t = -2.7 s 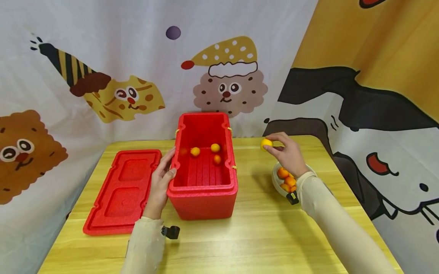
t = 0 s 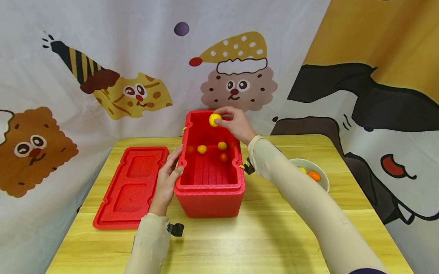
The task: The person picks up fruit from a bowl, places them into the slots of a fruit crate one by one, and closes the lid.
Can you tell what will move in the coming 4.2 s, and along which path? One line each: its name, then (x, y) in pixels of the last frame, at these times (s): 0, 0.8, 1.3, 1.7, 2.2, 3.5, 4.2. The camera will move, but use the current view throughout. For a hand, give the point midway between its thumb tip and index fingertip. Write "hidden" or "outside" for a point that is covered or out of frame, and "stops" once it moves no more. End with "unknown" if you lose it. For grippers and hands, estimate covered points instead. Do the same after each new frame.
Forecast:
round yellow fruit: (215, 119) (212, 158) stops
right hand: (215, 117) (216, 119) (226, 118) (235, 119) (250, 122) (296, 155) (291, 168)

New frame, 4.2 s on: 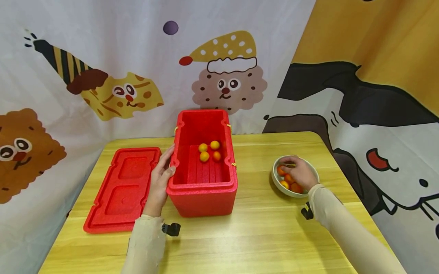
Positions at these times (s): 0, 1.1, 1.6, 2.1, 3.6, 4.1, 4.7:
small orange fruit: (281, 170) (280, 173) (280, 170) (286, 155) (260, 126) (247, 118) (226, 115)
right hand: (283, 165) (279, 173) (278, 170) (284, 153) (260, 124) (247, 116) (226, 113)

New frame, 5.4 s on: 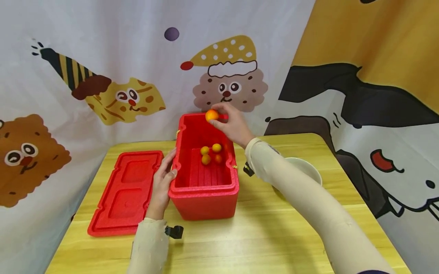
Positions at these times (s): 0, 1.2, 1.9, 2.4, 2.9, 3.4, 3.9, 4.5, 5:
small orange fruit: (212, 116) (222, 182) stops
right hand: (211, 115) (198, 130) (208, 126) (225, 122) (239, 126) (257, 135) (272, 142) (284, 149) (290, 155)

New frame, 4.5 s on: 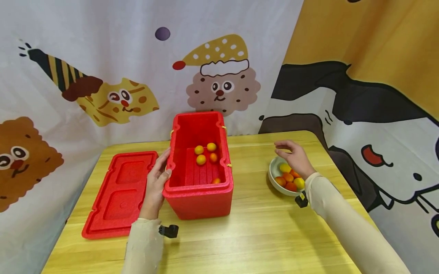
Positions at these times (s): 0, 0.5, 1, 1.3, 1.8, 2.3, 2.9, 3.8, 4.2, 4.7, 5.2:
oval yellow fruit: (285, 167) (285, 167) (285, 167) (285, 167) (285, 168) (283, 168) (283, 164) (278, 144) (273, 140) (263, 131) (256, 123)
right hand: (277, 147) (283, 153) (287, 157) (287, 160) (285, 168) (284, 168) (283, 163) (279, 144) (274, 140) (264, 130) (257, 122)

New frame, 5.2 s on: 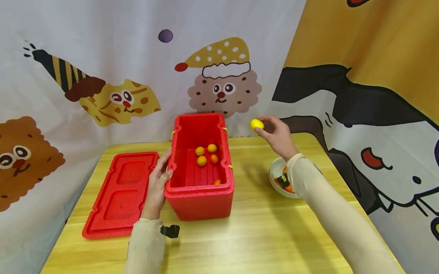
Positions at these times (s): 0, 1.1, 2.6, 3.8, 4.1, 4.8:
oval yellow fruit: (257, 125) (235, 117) (204, 121) (200, 157) stops
right hand: (258, 124) (235, 117) (204, 121) (199, 125) (204, 123) (224, 120)

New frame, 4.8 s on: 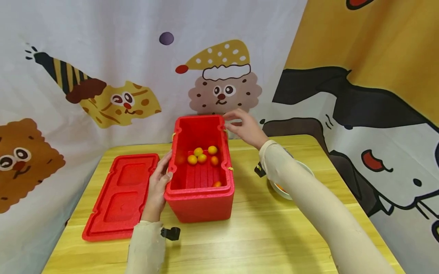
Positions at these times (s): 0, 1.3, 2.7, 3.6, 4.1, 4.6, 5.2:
yellow-orange fruit: hidden (288, 173) (288, 173) (287, 173) (287, 173) (286, 171) (287, 157)
right hand: (225, 122) (285, 146) (289, 169) (287, 172) (287, 173) (287, 171) (290, 156)

